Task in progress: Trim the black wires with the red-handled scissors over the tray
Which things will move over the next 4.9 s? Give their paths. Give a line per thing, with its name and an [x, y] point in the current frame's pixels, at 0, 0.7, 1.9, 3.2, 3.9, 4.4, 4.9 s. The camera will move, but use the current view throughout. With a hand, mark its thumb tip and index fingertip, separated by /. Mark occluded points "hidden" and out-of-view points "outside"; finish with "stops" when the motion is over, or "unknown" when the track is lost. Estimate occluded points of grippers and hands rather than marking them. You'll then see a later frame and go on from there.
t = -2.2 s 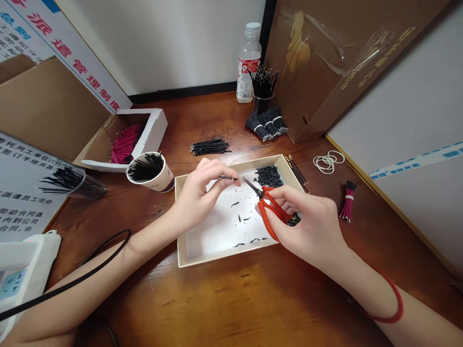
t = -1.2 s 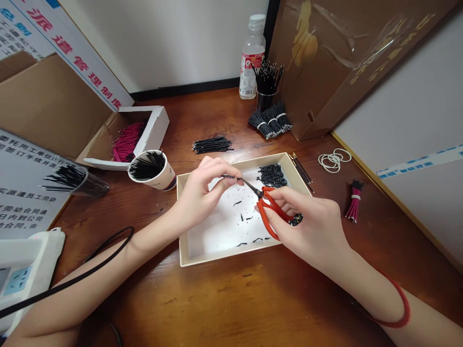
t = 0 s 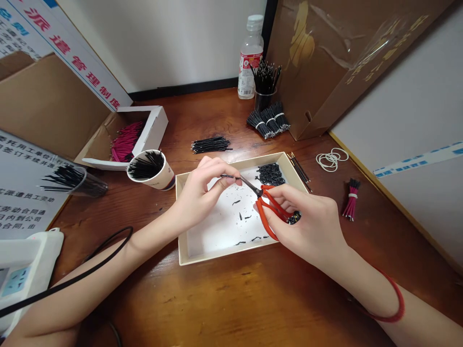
red-handled scissors: [265, 200] [264, 200] [266, 201] [285, 184] [284, 185] [308, 143] [229, 126]
black wire: [228, 175] [227, 175] [228, 176] [231, 187] [230, 186] [263, 163] [214, 140]
black wire: hidden hidden hidden hidden hidden [231, 174] [227, 183]
left hand: [236, 175]/[241, 185] [236, 175]/[240, 184] [238, 177]/[241, 185] [242, 190]/[243, 196] [243, 191]/[242, 195] [241, 176]/[241, 175] [242, 183]/[248, 185]
right hand: [266, 203]/[266, 205] [267, 202]/[267, 207] [266, 203]/[268, 208] [254, 196]/[253, 197] [253, 196]/[252, 196] [266, 162]/[284, 154] [225, 134]/[229, 130]

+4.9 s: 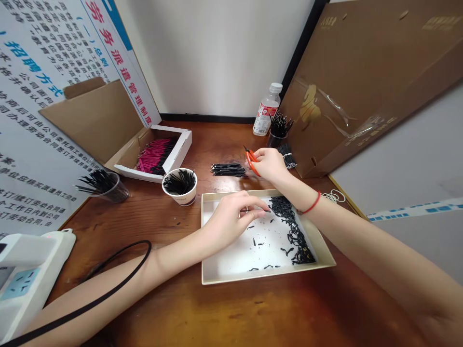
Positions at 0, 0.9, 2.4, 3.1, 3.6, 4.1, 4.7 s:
red-handled scissors: [251, 159] [284, 227] [285, 230] stops
right hand: [245, 164]/[251, 162] [282, 230]/[279, 228] [284, 233]/[283, 235] [286, 234]/[282, 233] [285, 232]/[285, 237] [286, 233]/[282, 232] [284, 235]/[282, 233]

